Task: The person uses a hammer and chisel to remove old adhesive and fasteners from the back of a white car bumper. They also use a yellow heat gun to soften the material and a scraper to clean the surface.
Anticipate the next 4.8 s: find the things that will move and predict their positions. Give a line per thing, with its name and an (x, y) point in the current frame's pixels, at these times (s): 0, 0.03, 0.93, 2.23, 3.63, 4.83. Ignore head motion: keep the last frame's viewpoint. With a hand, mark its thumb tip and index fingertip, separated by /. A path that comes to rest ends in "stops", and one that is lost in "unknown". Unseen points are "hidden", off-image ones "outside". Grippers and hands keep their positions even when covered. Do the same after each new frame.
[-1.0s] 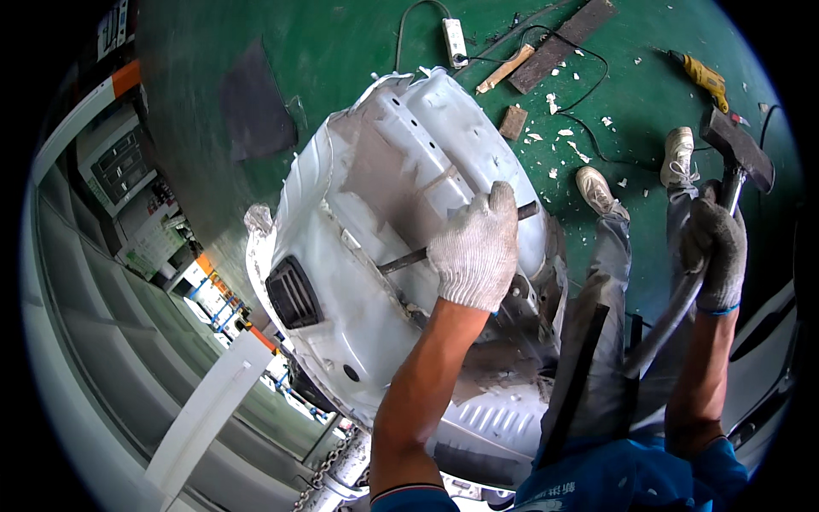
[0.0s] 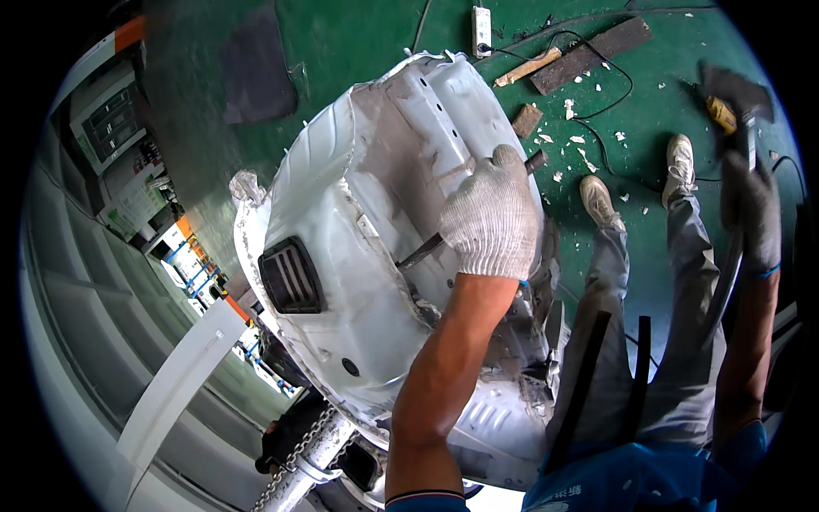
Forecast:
sledgehammer with metal handle: (747, 138) (756, 128) (621, 223) (705, 179) (762, 247) (677, 275)
long dark steel chisel: (433, 243) (433, 244) (450, 264) (507, 233) (432, 253) (451, 261)
left hand: (510, 178)/(502, 175) (507, 177)/(500, 175) (518, 216)/(509, 211) (501, 223)/(500, 201) (523, 212)/(520, 197) (540, 248)/(542, 220)
right hand: (728, 155)/(718, 147) (737, 139)/(725, 134) (613, 264)/(618, 244) (694, 200)/(690, 193) (787, 181)/(783, 194) (647, 298)/(652, 284)

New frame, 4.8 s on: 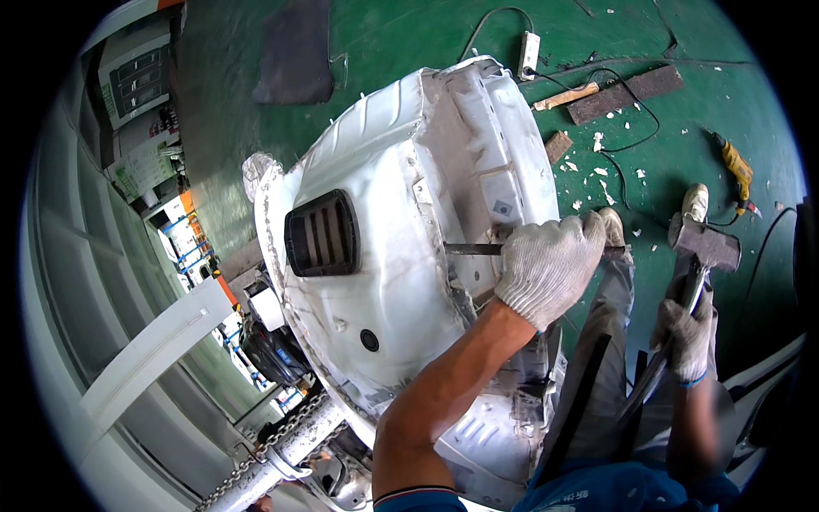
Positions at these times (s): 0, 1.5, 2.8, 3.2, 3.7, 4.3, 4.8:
sledgehammer with metal handle: (695, 284) (715, 290) (714, 276) (681, 287) (679, 286) (700, 276) (776, 347)
long dark steel chisel: (494, 250) (491, 238) (505, 256) (490, 244) (468, 227) (492, 238) (557, 378)
left hand: (580, 247)/(585, 221) (579, 227)/(575, 220) (587, 244)/(580, 237) (575, 252)/(580, 233) (551, 229)/(558, 209) (574, 242)/(573, 234) (639, 351)/(634, 333)
right hand: (668, 303)/(671, 293) (695, 303)/(695, 304) (697, 291)/(698, 289) (665, 305)/(670, 303) (662, 299)/(665, 297) (682, 293)/(685, 290) (770, 314)/(772, 318)

